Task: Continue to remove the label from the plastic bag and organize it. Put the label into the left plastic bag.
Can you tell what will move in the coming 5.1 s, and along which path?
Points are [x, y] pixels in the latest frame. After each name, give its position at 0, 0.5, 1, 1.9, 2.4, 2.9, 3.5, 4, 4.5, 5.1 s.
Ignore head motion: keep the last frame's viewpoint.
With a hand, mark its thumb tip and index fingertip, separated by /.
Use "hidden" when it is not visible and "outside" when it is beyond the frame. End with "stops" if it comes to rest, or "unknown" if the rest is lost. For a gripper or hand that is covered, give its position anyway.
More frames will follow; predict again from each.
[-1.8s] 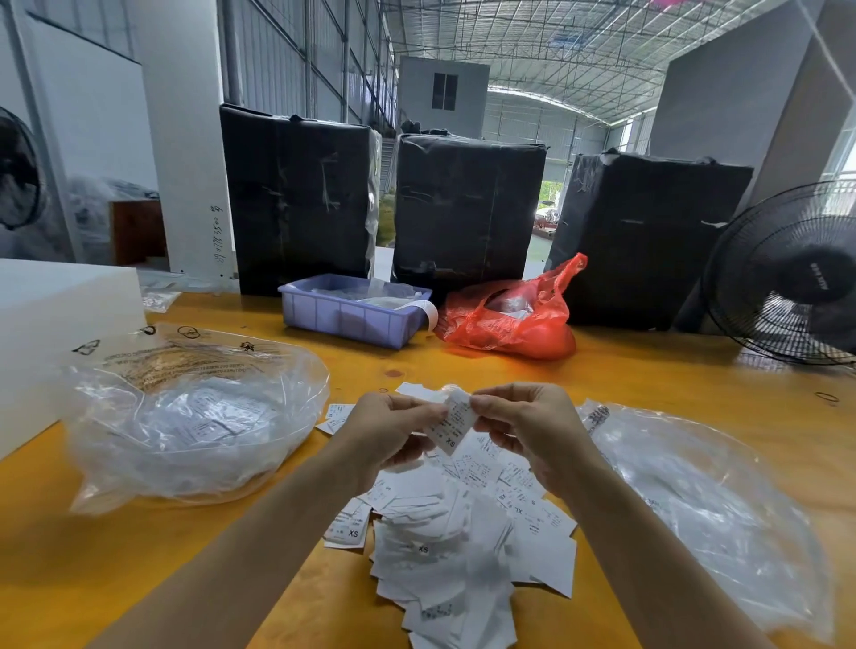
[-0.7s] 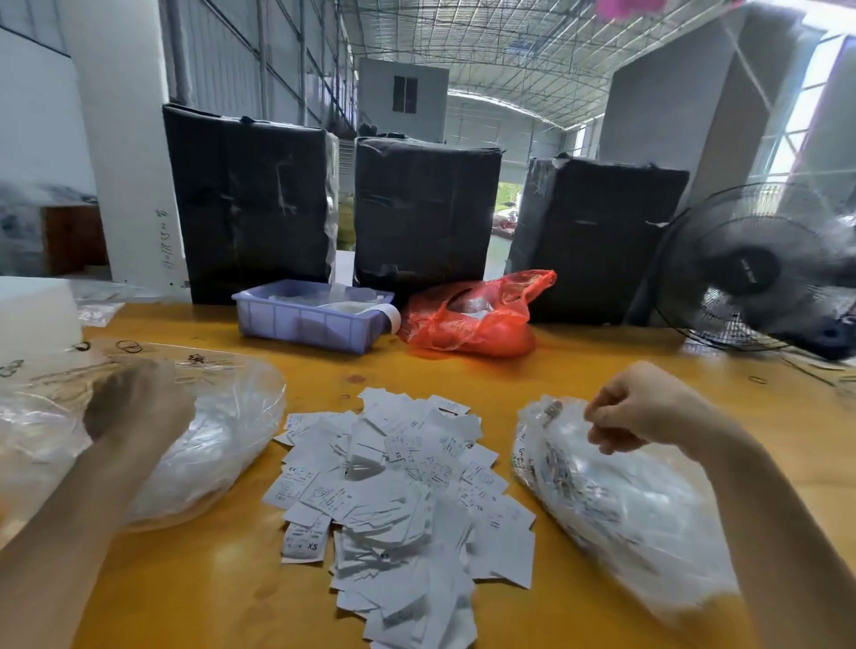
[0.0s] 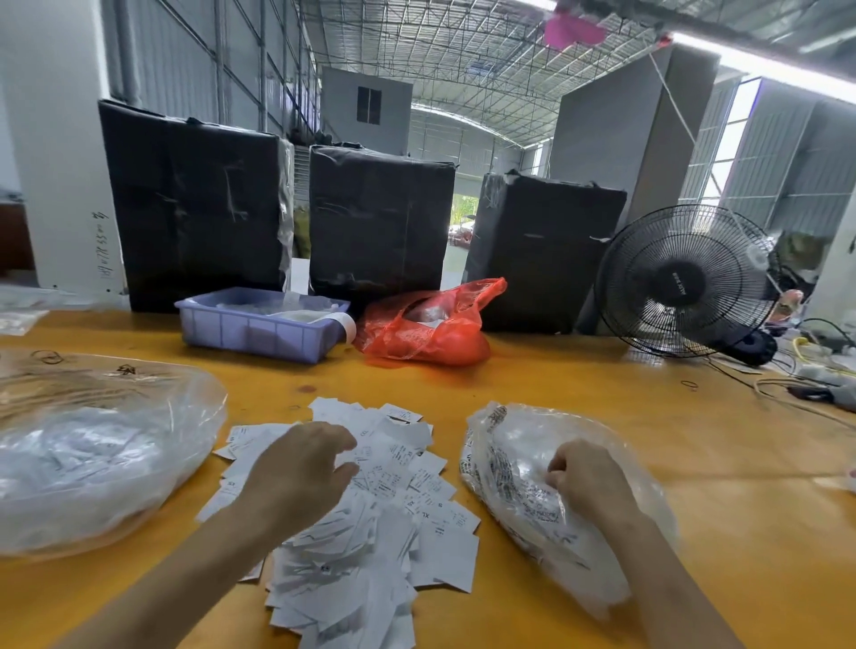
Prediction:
small clear plastic pouch: hidden hidden [560, 411] [379, 428] [355, 447] [363, 449] [371, 445] [337, 441] [348, 451] [355, 459]
left hand: [361, 449]/[358, 421] [363, 454]/[365, 435] [370, 448]/[379, 439] [373, 441]/[365, 427] [354, 425]/[353, 431] [369, 433]/[376, 438] [373, 448]/[351, 415] [347, 432]/[337, 432] [357, 444]/[342, 445] [361, 450]/[349, 451]
right hand: [551, 471]/[557, 486] [536, 473]/[570, 491] [559, 394]/[547, 404] [386, 393]/[368, 409] [364, 432]/[357, 441] [366, 416]/[358, 443] [376, 439]/[374, 438] [380, 506]/[415, 508] [404, 487]/[400, 481] [444, 604]/[470, 549]

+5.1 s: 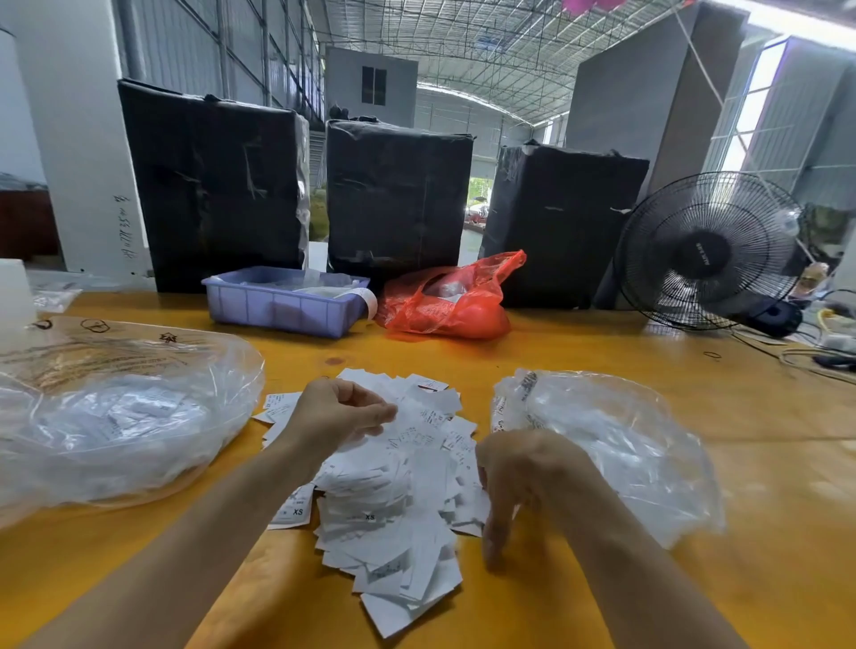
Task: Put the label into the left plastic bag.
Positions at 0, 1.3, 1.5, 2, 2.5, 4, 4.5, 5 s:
small clear plastic pouch: [393, 418] [391, 421] [396, 416] [403, 407] [400, 400] [406, 424] [400, 402] [404, 404]
white printed label: hidden [463, 405] [450, 395] [453, 384] [448, 369] [441, 382] [447, 371] [446, 371]
left hand: [398, 409]/[386, 410] [397, 416]/[384, 408] [403, 416]/[390, 401] [417, 407]/[406, 398] [404, 387]/[408, 394] [419, 428]/[408, 419] [407, 398]/[406, 401] [411, 405]/[404, 395]
right hand: [486, 549]/[509, 498] [456, 411]/[457, 395] [439, 415]/[445, 383] [435, 394]/[439, 386] [433, 377]/[434, 369] [430, 391]/[430, 393] [432, 374]/[434, 368] [431, 374]/[433, 369]

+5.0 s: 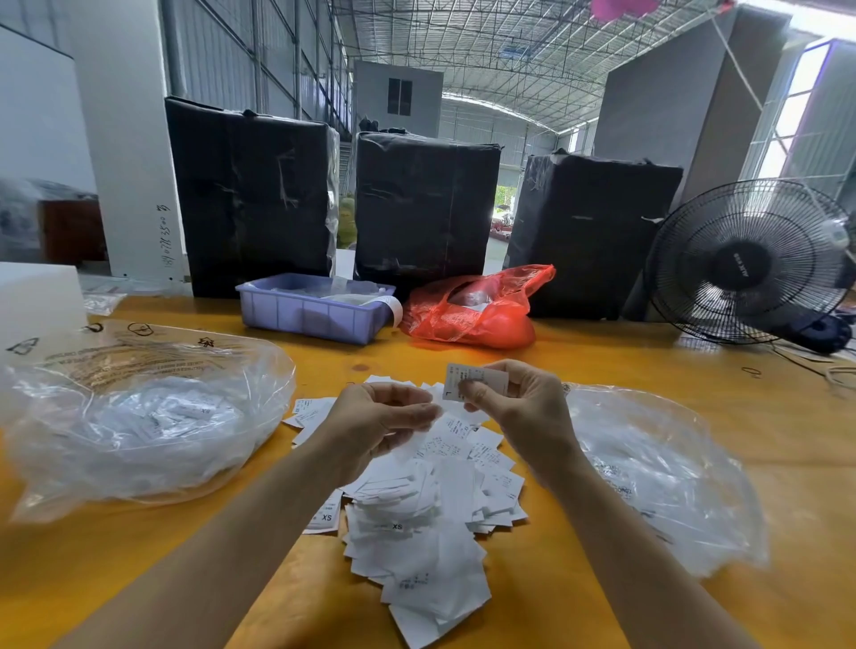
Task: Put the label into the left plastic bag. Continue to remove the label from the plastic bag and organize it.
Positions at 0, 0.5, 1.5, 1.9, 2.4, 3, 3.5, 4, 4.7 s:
white printed label: [476, 383] [474, 390] [464, 405] [482, 386] [477, 387] [469, 397] [477, 385] [476, 384] [472, 392]
left hand: [441, 416]/[433, 406] [442, 411]/[430, 397] [441, 410]/[427, 394] [438, 404]/[422, 389] [446, 409]/[429, 391] [437, 402]/[423, 388] [442, 403]/[423, 385] [447, 402]/[430, 384] [440, 402]/[422, 385]
right hand: [461, 385]/[463, 380] [458, 390]/[464, 387] [452, 410]/[456, 405] [468, 388]/[471, 385] [462, 386]/[466, 382] [456, 396]/[461, 396] [463, 383]/[469, 383] [462, 383]/[468, 383] [456, 391]/[463, 392]

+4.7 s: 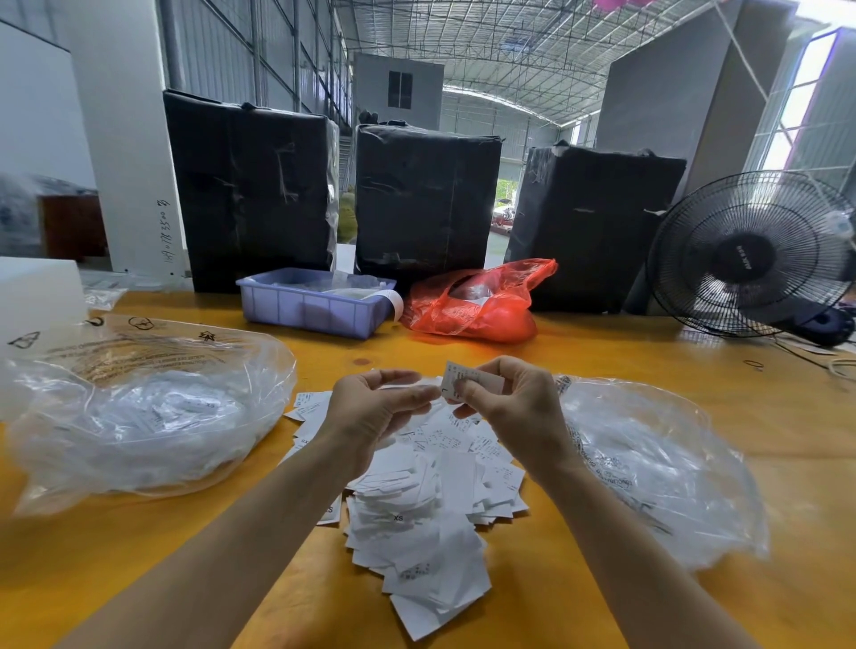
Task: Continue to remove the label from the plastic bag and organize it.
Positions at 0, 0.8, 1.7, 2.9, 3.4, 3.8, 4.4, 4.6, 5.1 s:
small clear plastic pouch: [432, 397] [454, 424] [436, 416] [196, 343] hidden hidden hidden hidden hidden
white printed label: [472, 384] [467, 422] [436, 418] [196, 346] hidden hidden hidden hidden hidden
small clear plastic pouch: hidden hidden hidden hidden hidden [637, 421] [458, 404] [448, 404] [431, 403]
left hand: [440, 394]/[422, 377] [460, 419]/[445, 401] [437, 382]/[433, 389] [193, 344]/[183, 352] [311, 378]/[293, 353] [430, 430]/[430, 407] [469, 369]/[467, 401] [447, 395]/[445, 404] [432, 388]/[429, 392]
right hand: [456, 383]/[464, 384] [434, 447]/[446, 382] [436, 401]/[435, 379] [505, 354]/[502, 352] [613, 459]/[636, 455] [628, 417]/[641, 446] [455, 377]/[462, 390] [447, 388]/[454, 395] [442, 414]/[462, 399]

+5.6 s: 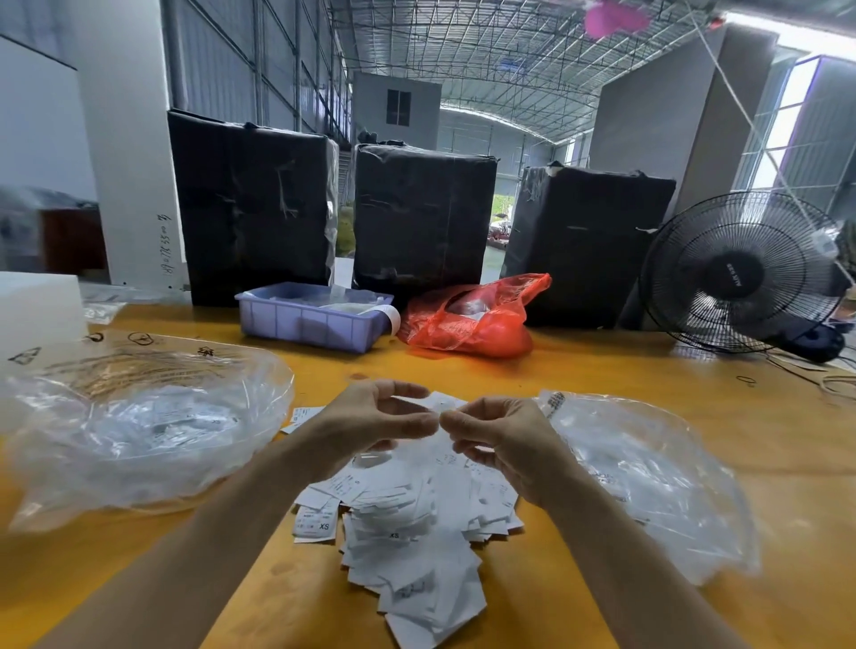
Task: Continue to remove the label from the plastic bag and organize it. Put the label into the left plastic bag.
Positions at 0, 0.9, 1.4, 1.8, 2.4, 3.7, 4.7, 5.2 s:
small clear plastic pouch: [437, 426] [409, 428] [411, 429] [415, 433] [430, 438] [433, 434] stops
white printed label: hidden hidden hidden [469, 485] [470, 417] [468, 399] [453, 429] [440, 427]
left hand: [445, 426]/[437, 398] [417, 426]/[399, 421] [418, 427]/[400, 420] [422, 431]/[405, 425] [438, 434]/[420, 431] [442, 429]/[435, 430] [443, 436]/[429, 423] [440, 420]/[433, 425]
right hand: [440, 423]/[450, 429] [463, 459]/[471, 474] [452, 531]/[448, 479] [474, 478]/[472, 481] [471, 411]/[473, 402] [455, 405]/[468, 388] [436, 436]/[440, 412] [448, 422]/[450, 393]

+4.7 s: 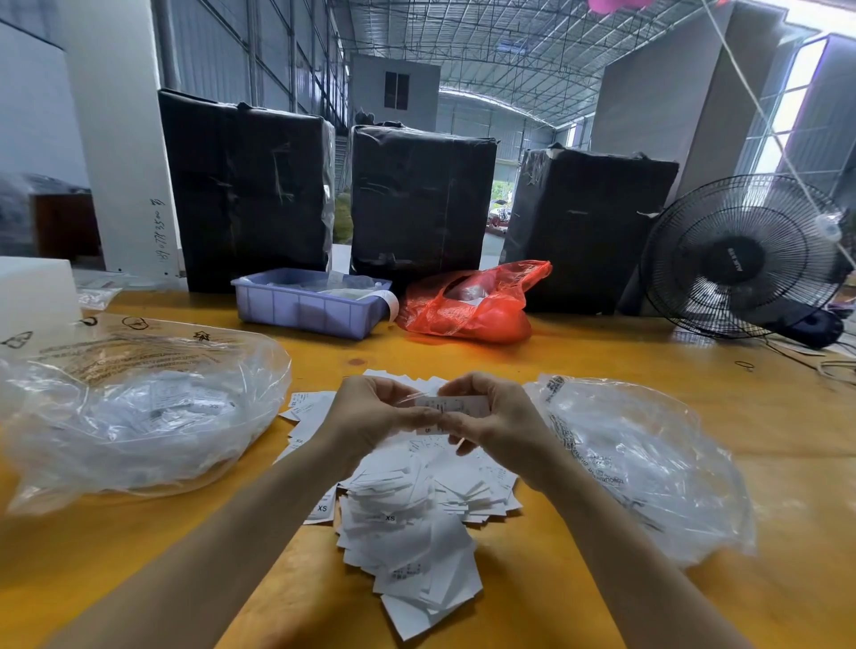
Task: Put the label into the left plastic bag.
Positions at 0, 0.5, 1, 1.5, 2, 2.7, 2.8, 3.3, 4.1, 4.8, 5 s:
small clear plastic pouch: [431, 415] [433, 416] [429, 417] [409, 427] [432, 414] hidden hidden hidden hidden hidden hidden
white printed label: [451, 412] [438, 411] [431, 416] [409, 427] [432, 416] hidden hidden hidden hidden hidden hidden
small clear plastic pouch: hidden hidden hidden hidden hidden hidden hidden [589, 386] [421, 364] [441, 419] [444, 421]
left hand: [441, 419]/[427, 406] [438, 403]/[431, 408] [435, 398]/[429, 405] [418, 375]/[405, 388] [428, 416]/[419, 418] [144, 385]/[137, 387] [177, 371]/[159, 371] [407, 370]/[405, 355] [428, 366]/[426, 385] [451, 414]/[438, 432] [456, 420]/[433, 443]
right hand: [435, 419]/[438, 395] [446, 405]/[449, 377] [449, 400]/[447, 384] [416, 428]/[418, 387] [456, 391]/[450, 393] [581, 457]/[614, 465] [590, 453]/[607, 466] [594, 366]/[577, 370] [451, 371]/[425, 392] [436, 385]/[427, 390] [439, 395]/[440, 402]

